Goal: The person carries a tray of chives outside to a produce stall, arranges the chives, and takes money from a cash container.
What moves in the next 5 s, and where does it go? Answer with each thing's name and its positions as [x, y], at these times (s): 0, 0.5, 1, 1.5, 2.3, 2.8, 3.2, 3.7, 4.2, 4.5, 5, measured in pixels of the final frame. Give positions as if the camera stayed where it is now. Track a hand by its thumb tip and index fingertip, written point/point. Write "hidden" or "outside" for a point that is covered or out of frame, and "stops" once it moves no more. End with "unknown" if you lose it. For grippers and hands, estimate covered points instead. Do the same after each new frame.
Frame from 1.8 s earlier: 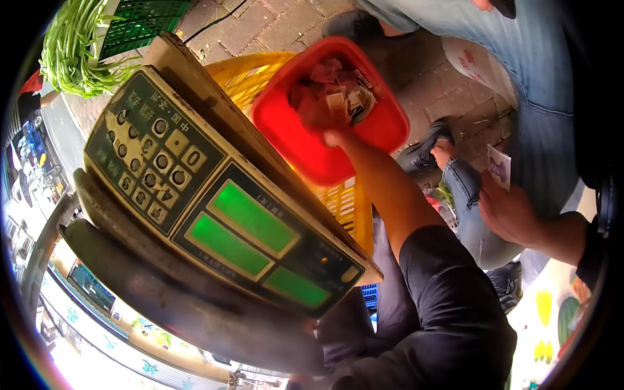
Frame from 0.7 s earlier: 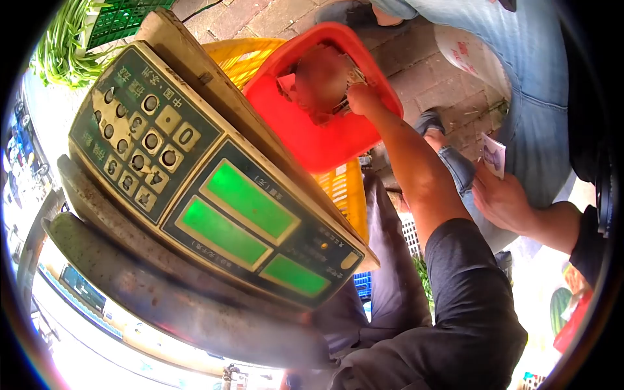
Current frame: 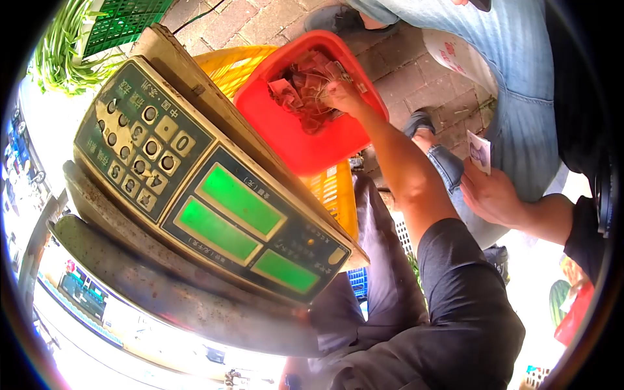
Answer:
small bunch of banknotes: hidden hidden hidden hidden [385, 186] [256, 363] [189, 355] [119, 310] [74, 284] [54, 271] [27, 242]
left hand: [307, 305]/[307, 302] [309, 305]/[309, 304] [309, 303]/[310, 300] [307, 302]/[307, 300] [292, 308]/[290, 299] [244, 363]/[247, 350] [174, 353]/[178, 350] [118, 316]/[120, 312] [75, 284]/[73, 280] [54, 269]/[55, 267] [27, 244]/[29, 244]
right hand: [323, 95]/[320, 94] [340, 122]/[342, 121] [333, 116]/[330, 111] [293, 87]/[293, 80] [409, 188]/[409, 189] [263, 369]/[269, 366] [188, 355]/[188, 350] [118, 308]/[120, 307] [69, 281]/[69, 280] [49, 267]/[50, 267] [26, 241]/[28, 239]

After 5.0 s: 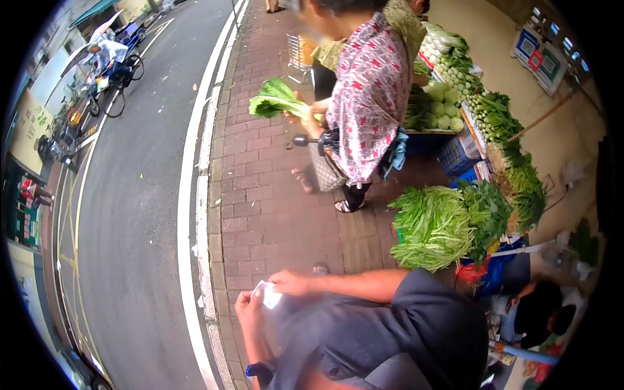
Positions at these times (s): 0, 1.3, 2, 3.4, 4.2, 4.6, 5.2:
small bunch of banknotes: [268, 293] [218, 100] hidden hidden hidden hidden hidden
blue smartphone: [257, 370] [151, 118] [186, 55] [213, 21] [229, 9] [235, 5] outside
left hand: [258, 292]/[258, 295] [138, 94]/[145, 81] [181, 55]/[187, 56] [213, 22]/[215, 23] [228, 15]/[229, 17] [220, 3]/[223, 5] outside
right hand: [273, 291]/[272, 292] [225, 96]/[223, 100] [201, 35]/[200, 36] [215, 16]/[215, 18] [229, 16]/[229, 17] [240, 5]/[239, 6] outside

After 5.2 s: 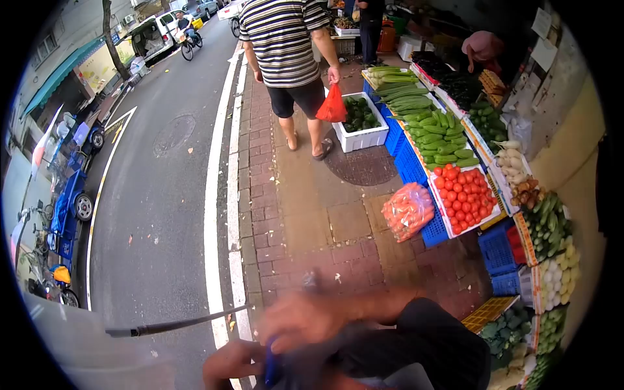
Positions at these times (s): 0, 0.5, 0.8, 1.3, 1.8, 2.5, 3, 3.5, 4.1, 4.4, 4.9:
left hand: [267, 367]/[268, 356] [265, 155]/[274, 159] [307, 168]/[301, 175] [324, 142]/[320, 148] [300, 124]/[297, 127] [332, 106]/[331, 106] [321, 101]/[315, 111] [288, 95]/[288, 102] [267, 80]/[267, 84] [257, 75]/[257, 80] [254, 57]/[254, 60]
right hand: [278, 342]/[273, 335] [308, 143]/[303, 144] [349, 185]/[353, 185] [355, 152]/[357, 160] [351, 111]/[355, 117] [366, 110]/[368, 117] [372, 119]/[372, 125] [349, 113]/[350, 120] [320, 94]/[320, 98] [313, 86]/[313, 90] [303, 79]/[304, 83]

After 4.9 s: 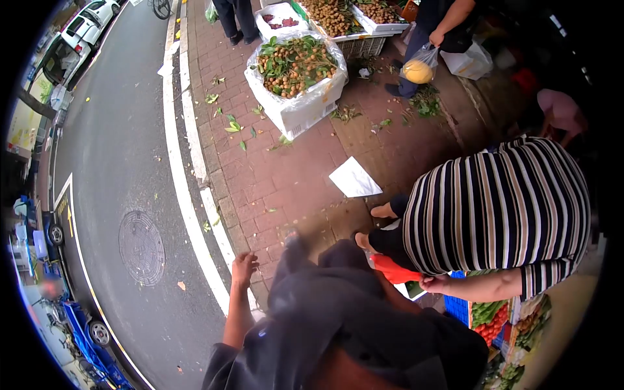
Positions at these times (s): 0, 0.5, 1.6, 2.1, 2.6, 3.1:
left hand: [252, 253]/[253, 254] [257, 176]/[255, 180] [333, 60]/[333, 66] [319, 58]/[317, 64] [377, 53]/[370, 61] [450, 75]/[444, 79]
right hand: [364, 256]/[365, 259] [346, 189]/[348, 192] [335, 77]/[336, 79] [372, 85]/[373, 88] [430, 113]/[429, 119] [468, 115]/[467, 117]

